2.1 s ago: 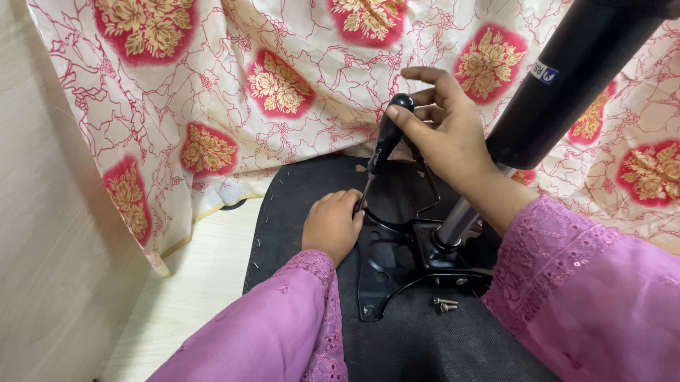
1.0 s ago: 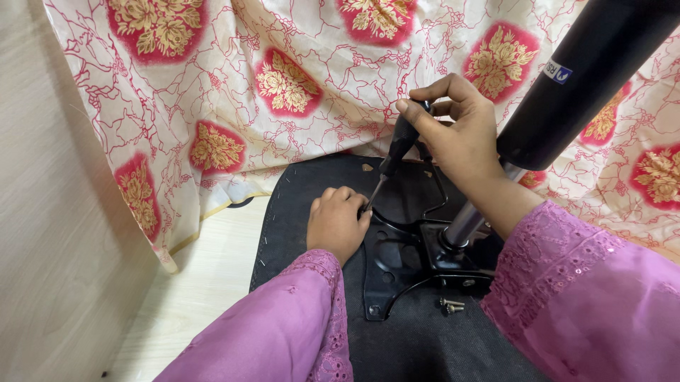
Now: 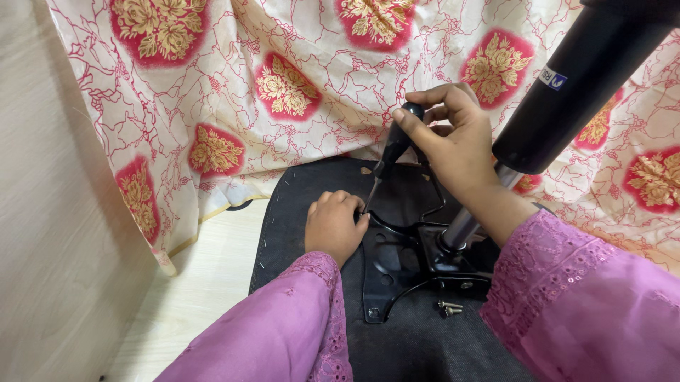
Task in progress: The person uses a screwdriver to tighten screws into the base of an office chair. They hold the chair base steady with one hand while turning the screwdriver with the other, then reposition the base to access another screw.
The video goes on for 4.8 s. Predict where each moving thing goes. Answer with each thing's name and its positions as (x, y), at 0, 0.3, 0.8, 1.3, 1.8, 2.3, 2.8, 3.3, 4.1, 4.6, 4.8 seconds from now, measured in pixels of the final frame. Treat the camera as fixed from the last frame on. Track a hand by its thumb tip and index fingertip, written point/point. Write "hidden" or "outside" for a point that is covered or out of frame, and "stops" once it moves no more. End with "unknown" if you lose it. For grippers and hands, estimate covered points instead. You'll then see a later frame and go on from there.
black-handled screwdriver: (392, 152) (392, 146) (392, 148) (392, 145) (401, 138) (406, 117) (400, 127) (405, 128) (403, 128) (402, 126) (399, 122)
left hand: (367, 215)/(360, 210) (367, 215)/(360, 210) (374, 215)/(364, 206) (399, 163)/(384, 135) (417, 146)/(398, 114) (410, 127)/(407, 67) (412, 126)/(405, 88) (417, 134)/(403, 102) (415, 132)/(401, 100) (414, 137)/(400, 102) (413, 125)/(399, 88)
right hand: (399, 116)/(410, 103) (411, 111)/(410, 87) (406, 115)/(414, 86) (403, 108)/(406, 94) (408, 109)/(413, 99) (414, 109)/(410, 90) (404, 104)/(420, 96) (409, 99)/(419, 95) (410, 109)/(412, 94) (408, 103)/(417, 97) (414, 105)/(414, 86)

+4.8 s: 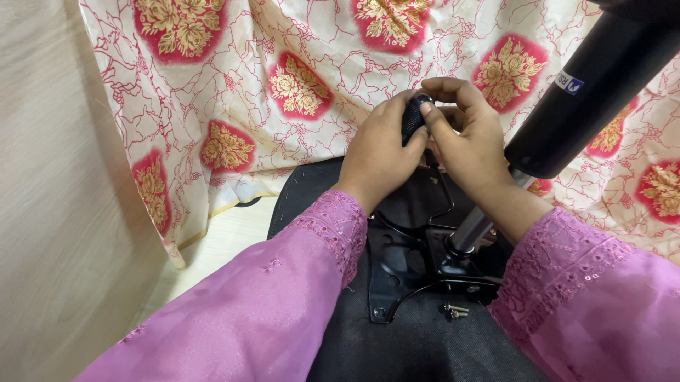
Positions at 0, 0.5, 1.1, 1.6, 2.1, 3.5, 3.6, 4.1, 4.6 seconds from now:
black-handled screwdriver: (410, 125) (410, 126) (413, 128) (412, 134) (410, 138) (403, 148) stops
left hand: (424, 129)/(411, 91) (424, 131)/(412, 93) (430, 132)/(418, 91) (426, 140)/(418, 110) (428, 150)/(413, 116) (389, 205)/(384, 187) (380, 216)/(378, 199) (371, 218)/(370, 212) (372, 220)/(368, 215)

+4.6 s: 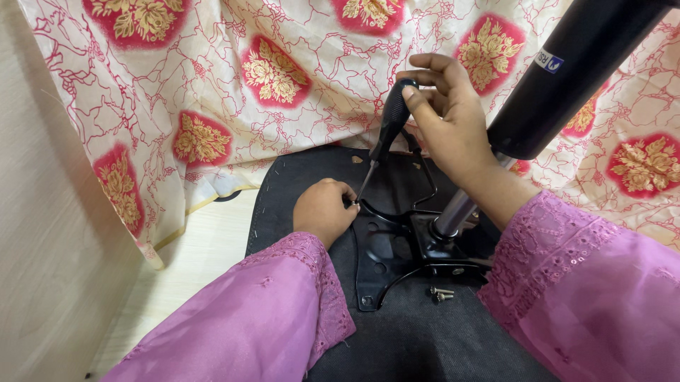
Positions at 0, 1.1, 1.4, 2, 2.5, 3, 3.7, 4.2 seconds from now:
right hand: (408, 92)/(413, 64) (400, 99)/(406, 83) (408, 97)/(402, 78) (407, 91)/(398, 70) (403, 93)/(407, 67) (401, 95)/(406, 81) (404, 90)/(408, 62) (407, 95)/(406, 75)

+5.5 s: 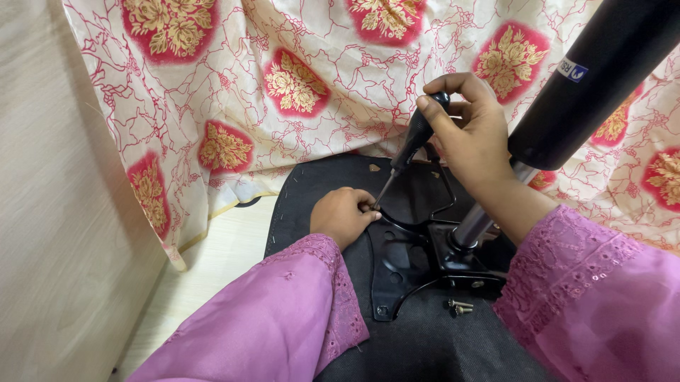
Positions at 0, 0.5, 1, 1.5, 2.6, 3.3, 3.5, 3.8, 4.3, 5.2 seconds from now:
right hand: (421, 103)/(430, 92) (425, 103)/(422, 88) (427, 105)/(411, 92) (410, 118)/(418, 86) (406, 114)/(426, 91) (413, 117)/(418, 78) (399, 124)/(418, 88) (397, 123)/(431, 98) (403, 121)/(415, 86) (405, 121)/(423, 86)

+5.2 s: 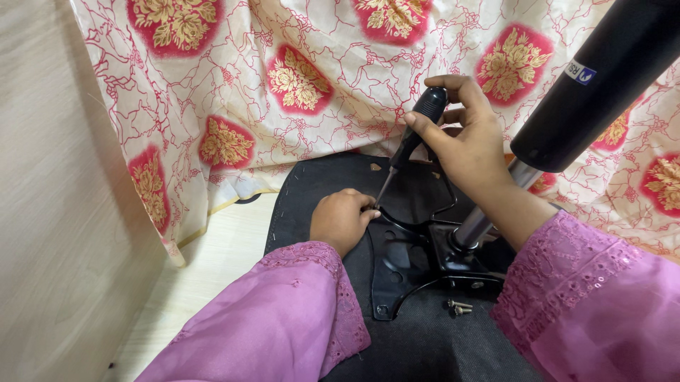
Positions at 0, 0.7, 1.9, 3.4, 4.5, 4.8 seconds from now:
right hand: (411, 120)/(430, 85) (404, 128)/(444, 97) (422, 120)/(419, 71) (410, 105)/(400, 83) (442, 125)/(426, 81) (442, 111)/(436, 69)

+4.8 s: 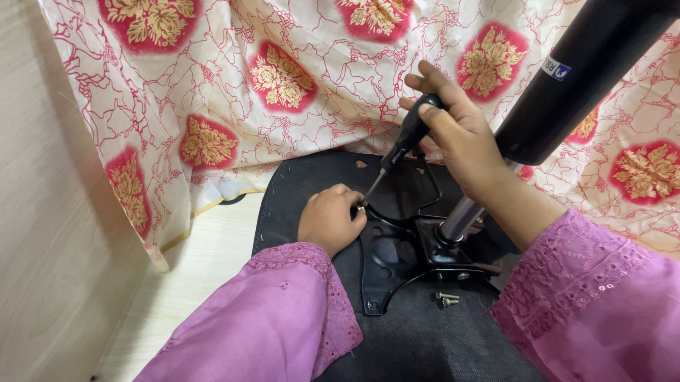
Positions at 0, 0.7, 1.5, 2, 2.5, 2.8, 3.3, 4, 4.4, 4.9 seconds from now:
right hand: (428, 110)/(421, 68) (407, 113)/(427, 92) (425, 99)/(426, 91) (432, 100)/(429, 94) (435, 98)/(433, 97) (416, 105)/(430, 99) (422, 94)/(440, 97) (423, 102)/(428, 90) (434, 95)/(430, 92) (420, 97)/(430, 97)

